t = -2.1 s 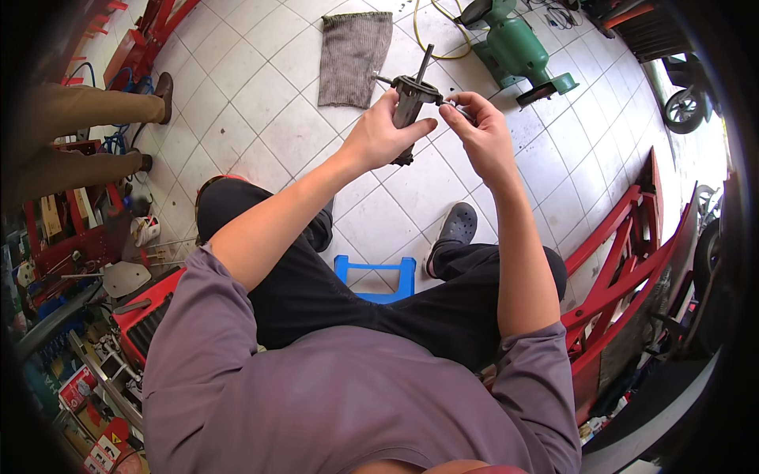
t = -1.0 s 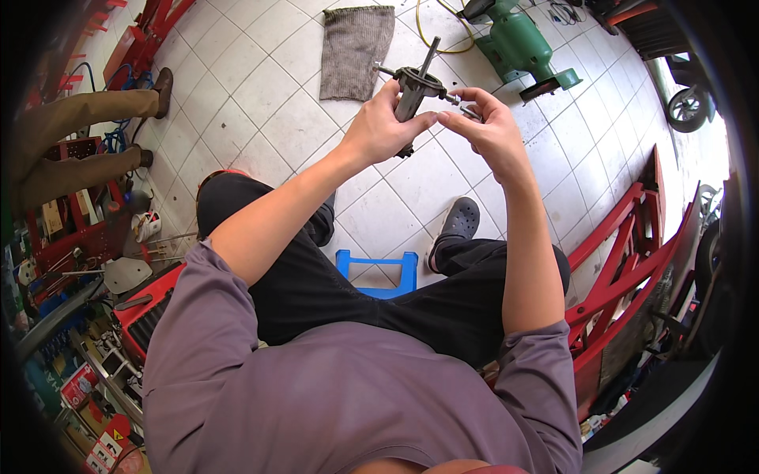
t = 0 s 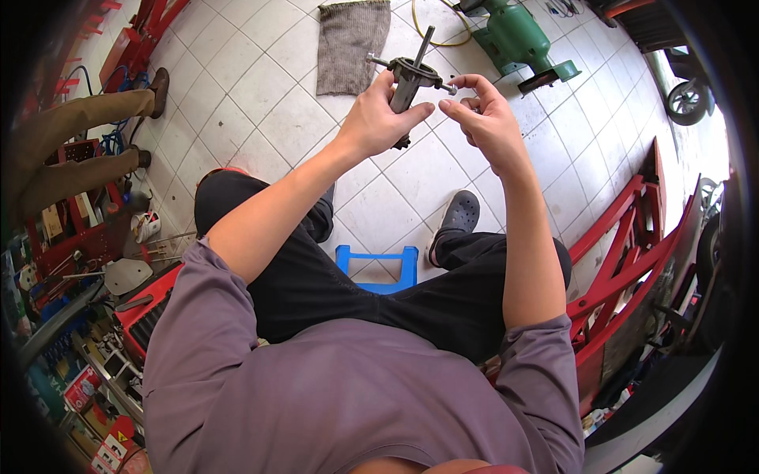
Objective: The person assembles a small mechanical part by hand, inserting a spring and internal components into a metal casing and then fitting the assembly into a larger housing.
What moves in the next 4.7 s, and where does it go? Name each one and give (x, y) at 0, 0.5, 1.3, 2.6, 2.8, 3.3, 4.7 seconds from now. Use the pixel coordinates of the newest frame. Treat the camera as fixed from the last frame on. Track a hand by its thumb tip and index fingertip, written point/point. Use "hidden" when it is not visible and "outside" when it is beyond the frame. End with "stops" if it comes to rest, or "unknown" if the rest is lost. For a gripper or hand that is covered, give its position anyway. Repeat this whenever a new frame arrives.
dark metal housing with ring and side bolts: (407, 87) (408, 87) (410, 90) (417, 93) (412, 90) (423, 79) (404, 84)

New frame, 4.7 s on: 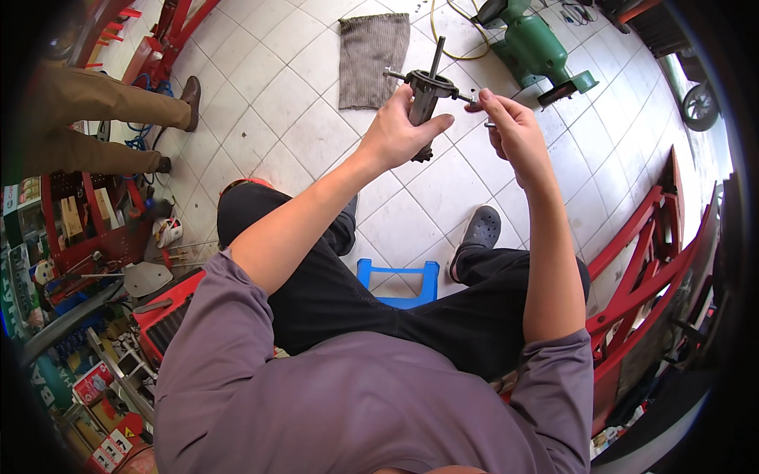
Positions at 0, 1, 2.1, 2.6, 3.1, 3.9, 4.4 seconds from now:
dark metal housing with ring and side bolts: (425, 100) (426, 98) (426, 102) (428, 103) (417, 101) (432, 111) (438, 120)
short steel bolt: (490, 126) hidden (493, 129) (493, 121) (498, 110) hidden hidden
left hand: (451, 120)/(424, 109) (450, 118)/(422, 103) (445, 119)/(429, 87) (446, 119)/(426, 89) (443, 114)/(428, 107) (455, 128)/(433, 109) (447, 112)/(434, 101)
right hand: (474, 102)/(470, 113) (471, 105)/(463, 114) (482, 98)/(469, 114) (492, 91)/(475, 113) (508, 91)/(495, 110) (472, 94)/(467, 122) (472, 109)/(482, 116)

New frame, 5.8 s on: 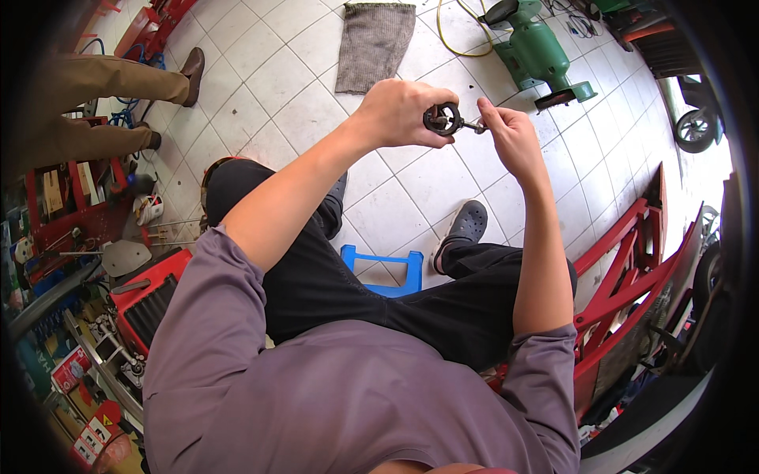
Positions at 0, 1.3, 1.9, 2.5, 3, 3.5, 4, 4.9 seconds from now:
dark metal housing with ring and side bolts: (441, 120) (436, 112) (429, 112) (403, 180) stops
long steel bolt with nut: hidden (505, 165) (507, 159) (512, 157) (503, 145) (494, 135) (435, 100) hidden
short steel bolt: hidden hidden (500, 113) (506, 105) (526, 98) (532, 93) (484, 81) (452, 113)
left hand: (450, 140)/(452, 104) (447, 132)/(446, 96) (430, 128)/(431, 100) (406, 183)/(397, 168) (404, 176)/(389, 171) (489, 117)/(494, 138) (432, 87)/(449, 94) (457, 119)/(459, 106)
right hand: (476, 104)/(480, 131) (476, 107)/(475, 122) (500, 97)/(484, 106) (515, 83)/(490, 96) (552, 84)/(517, 83) (551, 86)/(523, 79) (501, 99)/(477, 74) (475, 99)/(459, 125)

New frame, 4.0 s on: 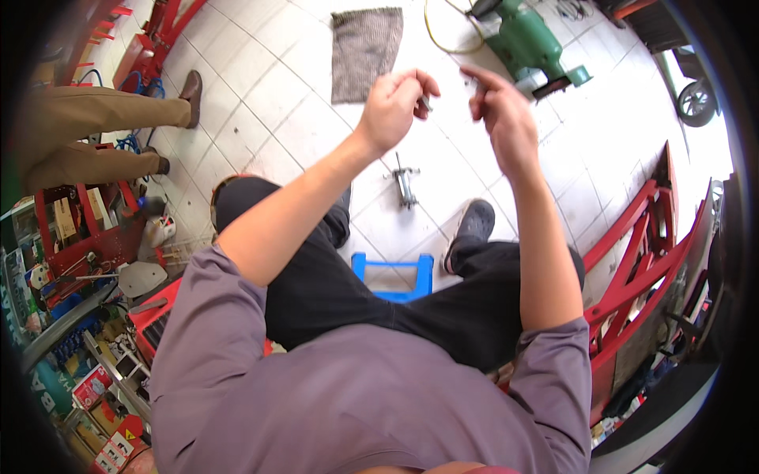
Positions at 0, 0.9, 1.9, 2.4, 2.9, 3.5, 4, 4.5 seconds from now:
short steel bolt: (471, 79) (441, 115) (449, 107) stops
left hand: (419, 91)/(436, 96) (447, 121)/(448, 108) (450, 114)/(447, 105) stops
right hand: (490, 96)/(463, 73) (463, 98)/(450, 127) (463, 105)/(452, 116) (467, 100)/(456, 118) (464, 107)/(455, 113) (465, 110)/(454, 112) (479, 89)/(462, 108) (464, 105)/(455, 110)

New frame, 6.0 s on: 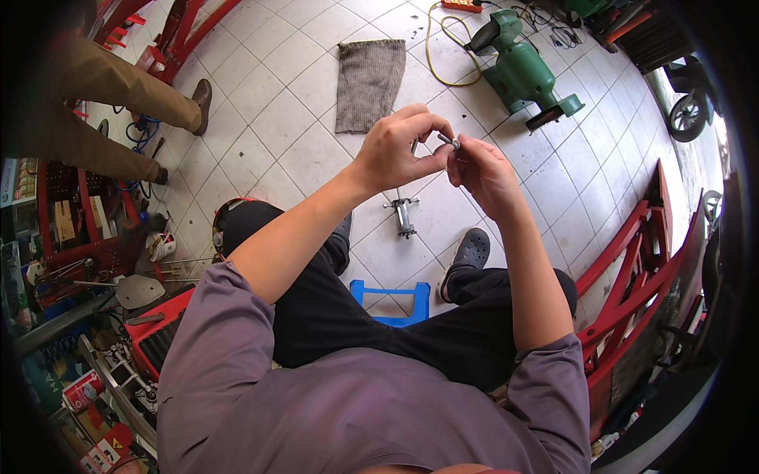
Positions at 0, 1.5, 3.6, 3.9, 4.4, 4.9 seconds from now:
short steel bolt: (448, 140) (450, 145) (469, 137) (472, 135) (472, 138) (472, 142)
left hand: (442, 149)/(444, 137) (453, 157)/(447, 142) (452, 158)/(447, 146) (450, 164)/(450, 145) (454, 159)/(451, 140) (456, 160)/(461, 129)
right hand: (464, 140)/(447, 144) (463, 142)/(460, 163) (482, 131)/(476, 150) (483, 129)/(479, 150) (482, 132)/(478, 152) (477, 136)/(472, 156)

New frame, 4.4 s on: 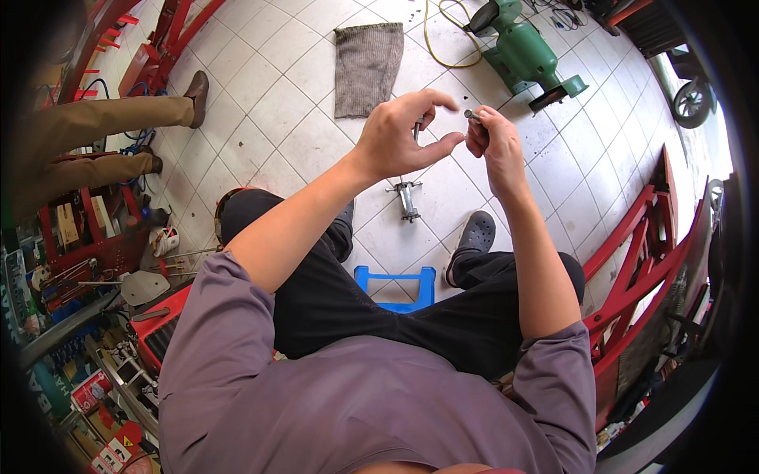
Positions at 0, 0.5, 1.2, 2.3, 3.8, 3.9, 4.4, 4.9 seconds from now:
long steel bolt with nut: (416, 129) (419, 126) (412, 122) (414, 124) (427, 113) (428, 114) (436, 125) (446, 116)
short steel bolt: (473, 117) (473, 121) (463, 121) hidden (463, 137) (464, 136) (464, 146) hidden
left hand: (455, 139)/(451, 119) (457, 139)/(461, 107) (450, 122)/(441, 115) (454, 125)/(440, 119) (447, 118)/(449, 89) (447, 122)/(449, 93) (454, 133)/(449, 98) (448, 128)/(447, 117)
right hand: (483, 111)/(480, 131) (478, 115)/(473, 135) (472, 112)/(465, 121) (464, 122)/(457, 122) (461, 117)/(449, 139) (463, 118)/(454, 140) (457, 122)/(457, 144) (462, 117)/(457, 133)

